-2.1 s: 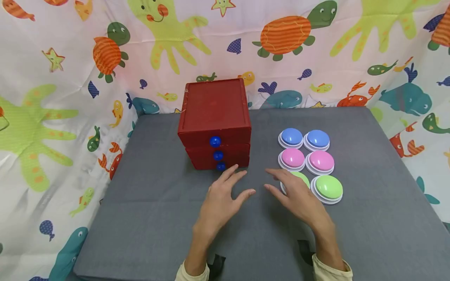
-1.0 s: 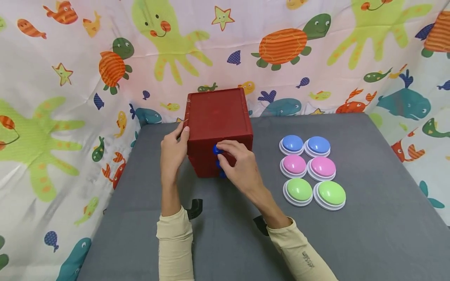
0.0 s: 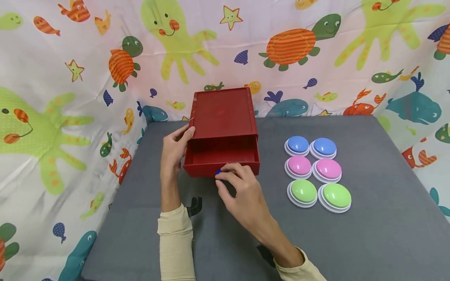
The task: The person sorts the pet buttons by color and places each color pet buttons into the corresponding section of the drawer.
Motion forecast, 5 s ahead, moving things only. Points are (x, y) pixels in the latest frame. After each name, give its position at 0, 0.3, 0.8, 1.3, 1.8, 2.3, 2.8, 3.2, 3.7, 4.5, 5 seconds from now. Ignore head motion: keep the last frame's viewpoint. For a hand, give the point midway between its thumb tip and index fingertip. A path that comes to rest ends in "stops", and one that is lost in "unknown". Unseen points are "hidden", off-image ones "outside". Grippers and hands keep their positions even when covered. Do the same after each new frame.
blue pet button: (297, 146) (297, 146) (297, 146) (297, 146) (297, 146) (296, 144) (295, 145) (293, 136) (279, 123) (201, 149) (200, 158)
right hand: (217, 181) (216, 188) (216, 194) (252, 168) (291, 132) (291, 143) (288, 146) (289, 133) (273, 121) (198, 149) (196, 157)

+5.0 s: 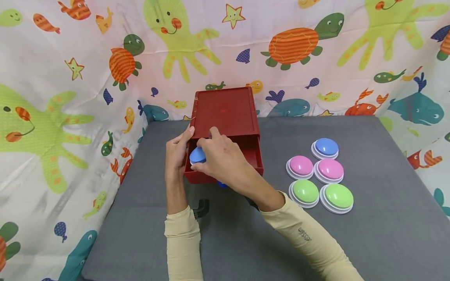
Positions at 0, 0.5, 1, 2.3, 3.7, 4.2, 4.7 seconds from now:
blue pet button: (325, 148) (325, 148) (325, 148) (324, 149) (308, 127) (263, 142) (244, 150)
right hand: (197, 158) (201, 163) (209, 152) (317, 148) (301, 127) (259, 143) (240, 152)

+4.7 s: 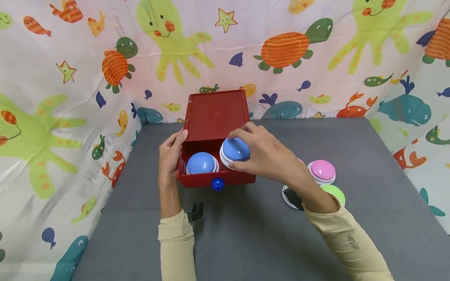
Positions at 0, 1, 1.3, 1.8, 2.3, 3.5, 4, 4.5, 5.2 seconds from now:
red drawer with blue knob: (217, 168) (217, 168) (217, 168) (217, 168) (217, 165) (218, 146) stops
red drawer with blue knob: hidden hidden hidden hidden hidden (216, 162) (216, 162) (217, 161) (220, 170)
blue pet button: (236, 152) (232, 161) (232, 161) (234, 157) (234, 157) hidden hidden hidden hidden
right hand: (232, 154) (228, 161) (229, 162) (215, 169) (210, 184) (212, 153) (225, 165) (219, 170) (225, 189)

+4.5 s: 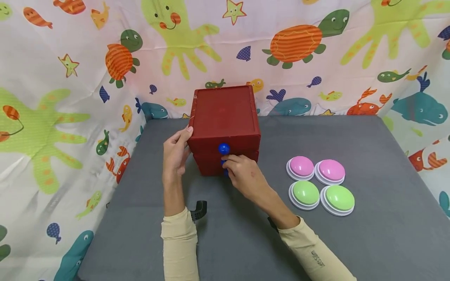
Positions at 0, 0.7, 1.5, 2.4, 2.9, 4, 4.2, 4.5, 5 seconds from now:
red drawer with blue knob: (224, 160) (227, 169) (226, 174) (227, 176) (226, 176) stops
right hand: (226, 168) (231, 188) (231, 200) (228, 207) (227, 209) (225, 212) (225, 212) (228, 206) (282, 159)

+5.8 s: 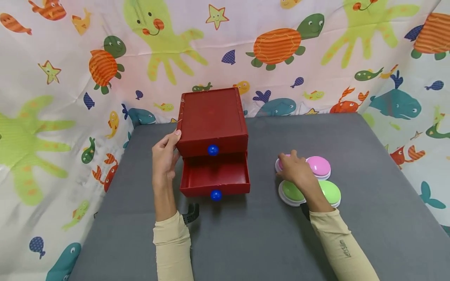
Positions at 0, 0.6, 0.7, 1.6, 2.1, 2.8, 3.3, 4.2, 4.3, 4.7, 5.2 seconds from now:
pink pet button: (288, 165) (287, 167) (287, 166) (269, 153) (242, 163) (195, 172) (194, 171) (196, 176) stops
right hand: (279, 167) (280, 164) (282, 166) (266, 152) (239, 164) (192, 176) (190, 172) (194, 175) (194, 176) (193, 175) (201, 172)

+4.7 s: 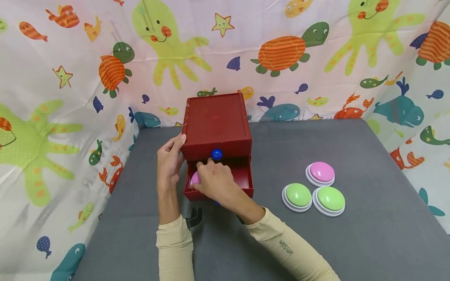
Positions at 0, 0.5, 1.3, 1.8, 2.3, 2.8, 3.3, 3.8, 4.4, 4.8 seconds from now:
pink pet button: (321, 173) (321, 173) (321, 173) (321, 173) (320, 172) (319, 172) (320, 172) (318, 164) (276, 154) (241, 167)
right hand: (198, 178) (206, 175) (242, 162) (296, 165) (313, 170) (312, 169) (313, 171) (315, 162) (271, 154) (240, 168)

